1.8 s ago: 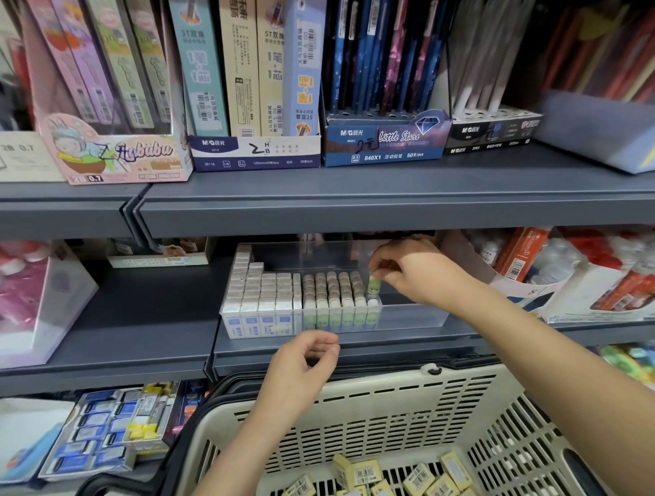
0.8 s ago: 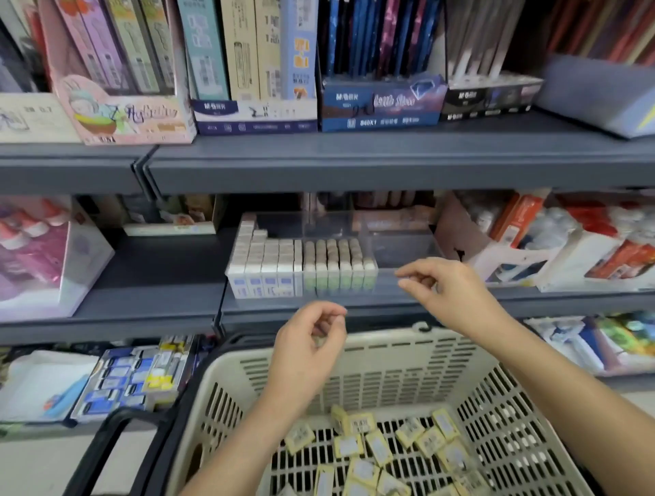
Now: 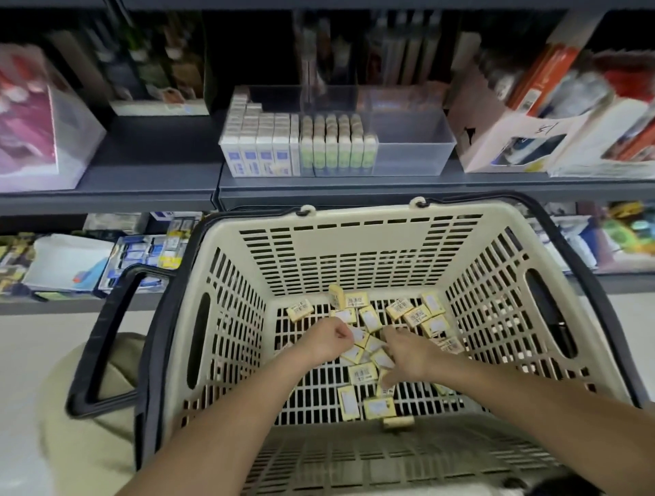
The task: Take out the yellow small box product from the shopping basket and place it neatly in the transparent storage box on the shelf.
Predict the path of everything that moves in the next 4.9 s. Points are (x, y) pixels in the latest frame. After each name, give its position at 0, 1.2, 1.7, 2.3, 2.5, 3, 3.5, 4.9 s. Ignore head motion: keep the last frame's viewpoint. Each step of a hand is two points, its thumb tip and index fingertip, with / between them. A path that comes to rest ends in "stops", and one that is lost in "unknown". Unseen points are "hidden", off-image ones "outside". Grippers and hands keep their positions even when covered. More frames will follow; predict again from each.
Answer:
small yellow box: hidden (365, 322) (378, 258) (388, 139) (385, 158) hidden hidden hidden
small yellow box: hidden (356, 291) (353, 234) (348, 159) (349, 161) (363, 157) (382, 145) hidden
small yellow box: hidden hidden hidden (335, 144) (338, 145) (350, 143) (344, 153) (382, 155)
small yellow box: hidden hidden hidden (319, 154) (322, 155) (334, 155) (330, 154) (346, 159)
left hand: (353, 337)/(352, 337) (380, 295)/(381, 294) (381, 244)/(381, 240) (360, 150)/(346, 141) (361, 153)/(348, 142) (360, 136)/(371, 141) (369, 157)/(360, 146) (370, 157)/(374, 150)
right hand: (380, 387)/(382, 342) (365, 323)/(367, 303) (379, 258)/(386, 249) (388, 131)/(385, 129) (384, 137)/(381, 145) (361, 149)/(362, 139) (391, 128)/(384, 134) (384, 145)/(381, 137)

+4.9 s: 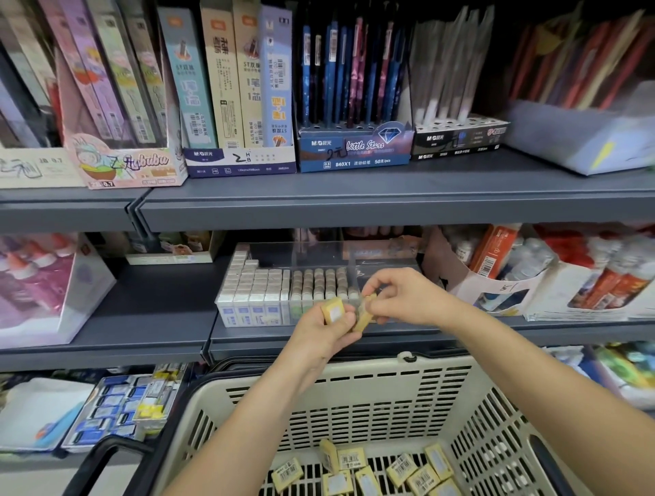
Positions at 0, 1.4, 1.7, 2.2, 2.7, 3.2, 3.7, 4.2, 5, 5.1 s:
small yellow box: (363, 316) hidden hidden (367, 288) stops
small yellow box: (333, 311) (359, 314) (364, 309) (376, 267) (365, 284) stops
left hand: (353, 315)/(356, 308) (356, 317)/(365, 306) (366, 323)/(360, 303) (340, 342)/(331, 332) (330, 356)/(330, 344) (323, 442)/(322, 436) (336, 460)/(321, 455) (327, 488)/(317, 472) (330, 435)/(340, 452) (343, 422)/(356, 436)
right hand: (364, 308)/(361, 301) (343, 305)/(347, 305) (362, 314)/(355, 298) (381, 263)/(375, 257) (371, 279)/(365, 271) (354, 462)/(358, 452) outside/(353, 449) outside/(338, 463) (323, 483)/(327, 450) (323, 470)/(330, 434)

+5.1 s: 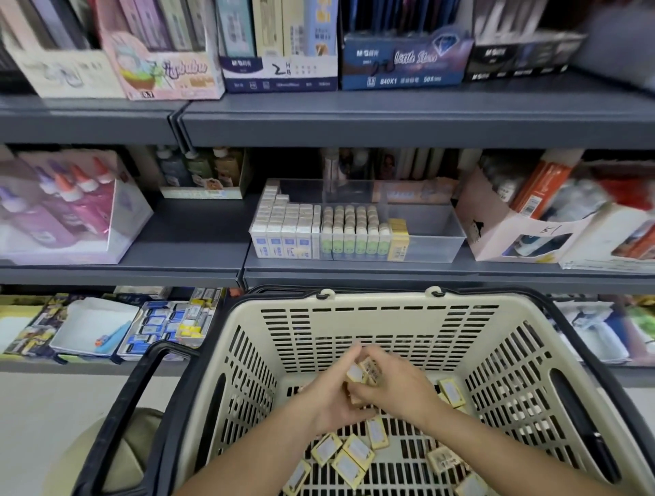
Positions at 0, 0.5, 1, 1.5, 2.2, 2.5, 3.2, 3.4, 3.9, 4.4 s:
small yellow box: (348, 469) (348, 469) (348, 469) (348, 469) (348, 469) (345, 468) (386, 370) (393, 345) (426, 199) (408, 204)
small yellow box: hidden hidden hidden hidden (334, 404) (318, 403) (342, 364) (354, 357) (367, 269) (365, 266)
left hand: (368, 347)/(378, 361) (370, 342)/(383, 351) (346, 378)/(341, 368) (338, 401)/(334, 391) (351, 393)/(355, 395) (337, 393)/(336, 386) (363, 354)/(365, 339) (381, 348)/(380, 329) (387, 253)/(386, 236) (383, 249)/(379, 233)
right hand: (348, 384)/(355, 357) (370, 367)/(372, 331) (372, 432)/(365, 390) (376, 464)/(345, 427) (328, 427)/(332, 367) (341, 482)/(352, 436) (390, 376)/(372, 348) (395, 352)/(382, 325) (430, 203)/(423, 192) (408, 204)/(399, 198)

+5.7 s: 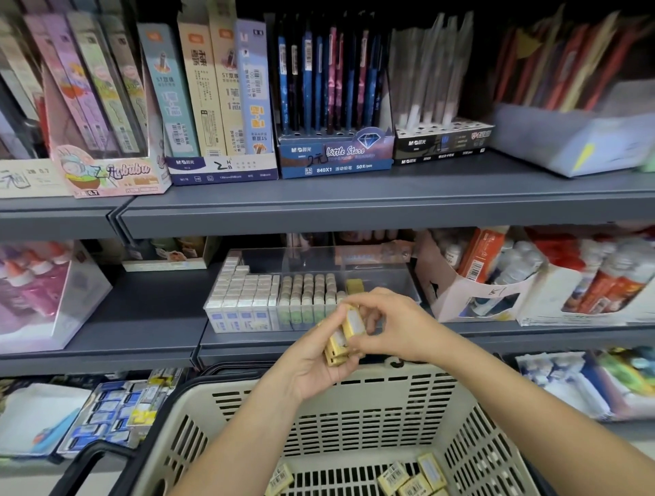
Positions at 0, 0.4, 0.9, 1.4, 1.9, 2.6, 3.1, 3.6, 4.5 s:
small yellow box: (353, 323) (364, 298) (377, 304) (374, 315) stops
small yellow box: (339, 343) (352, 333) (336, 328) (341, 329) (377, 283) (375, 293) (373, 299) stops
small yellow box: hidden hidden hidden hidden (337, 335) (340, 324) (384, 273) (373, 293) hidden
small yellow box: hidden hidden hidden hidden hidden (328, 338) (329, 342) (332, 323) (357, 304)
left hand: (354, 309)/(365, 320) (363, 307)/(362, 310) (341, 324)/(336, 311) (350, 324)/(344, 310) (351, 326)/(349, 308) (347, 324)/(335, 307) (345, 308)/(340, 313) (338, 314)/(336, 306) (358, 320)/(352, 305)
right hand: (347, 343)/(335, 301) (363, 308)/(359, 294) (377, 293)/(373, 289) (355, 290)/(355, 299) (385, 276)/(380, 267) (359, 287)/(359, 294) (388, 271)/(385, 264) (374, 287)/(368, 288) (368, 295)/(358, 291)

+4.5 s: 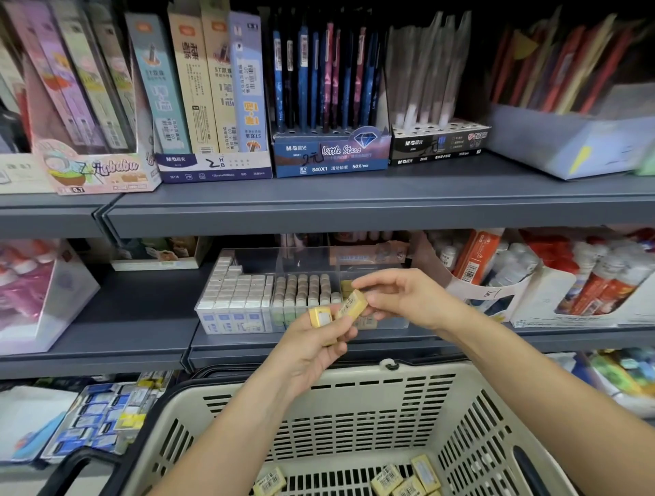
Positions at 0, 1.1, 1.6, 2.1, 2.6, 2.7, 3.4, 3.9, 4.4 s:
small yellow box: (352, 306) (366, 288) (366, 289) (366, 289) (366, 289) (366, 289) hidden hidden hidden
small yellow box: (321, 317) (327, 313) (357, 319) (378, 268) (366, 284) (364, 283) hidden hidden hidden
small yellow box: (269, 483) (269, 483) (269, 483) (269, 483) (269, 483) (269, 483) (269, 483) outside outside
small yellow box: hidden hidden hidden hidden (408, 491) (408, 491) (408, 491) (408, 491) outside
left hand: (353, 321)/(347, 307) (327, 320)/(334, 304) (353, 326)/(355, 310) (326, 367)/(323, 349) (319, 368)/(323, 350) (312, 374)/(316, 354) outside/(239, 486) outside outside/(295, 477)
right hand: (364, 296)/(353, 292) (363, 275)/(357, 276) (361, 318)/(353, 302) (389, 260)/(383, 257) (376, 279)/(369, 283) (376, 278)/(369, 277) outside outside/(256, 471) outside/(370, 456)

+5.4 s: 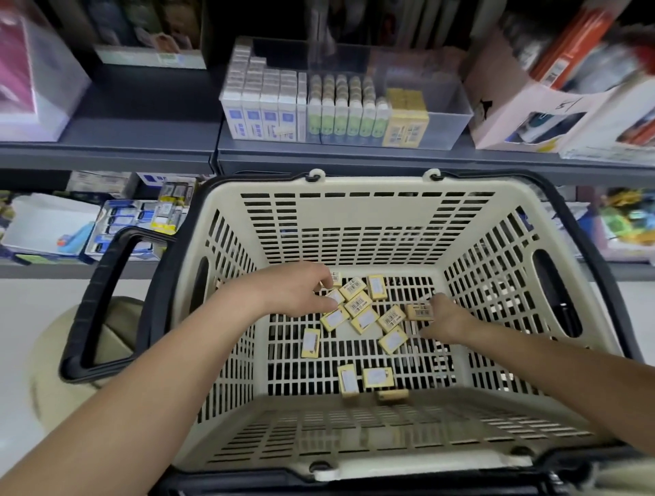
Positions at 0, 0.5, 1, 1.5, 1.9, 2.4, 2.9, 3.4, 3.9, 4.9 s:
small yellow box: (378, 377) (378, 377) (378, 371) (363, 311) (346, 317) (332, 314) (326, 316) (338, 309) (381, 212) (390, 113)
small yellow box: (393, 395) (389, 398) (371, 385) (351, 318) (335, 320) (321, 314) (316, 316) (329, 309) (371, 202) (382, 92)
small yellow box: (391, 318) (391, 318) (391, 318) (391, 318) (391, 318) (357, 339) hidden hidden hidden hidden
small yellow box: (393, 340) (393, 340) (393, 340) (393, 340) (393, 340) (366, 337) (363, 329) (355, 296) (429, 187) (442, 54)
small yellow box: (419, 311) (386, 321) (386, 321) (386, 321) (386, 321) (385, 319) (384, 318) (383, 316) (389, 265) (437, 128)
left hand: (340, 303)/(335, 286) (346, 327)/(340, 311) (349, 332)/(342, 316) (351, 272)/(362, 328) (360, 295)/(360, 313) (343, 300)/(348, 310) (347, 302)/(347, 311) (361, 299)/(347, 286) (390, 228)/(386, 204) (407, 131)/(388, 117)
right hand: (419, 334)/(426, 311) (396, 396)/(391, 373) (380, 382)/(369, 355) (354, 328)/(356, 310) (379, 348)/(380, 318) (357, 355)/(366, 325) (352, 349)/(357, 311) (385, 326)/(378, 299) (391, 273)/(390, 261) (437, 106)/(425, 119)

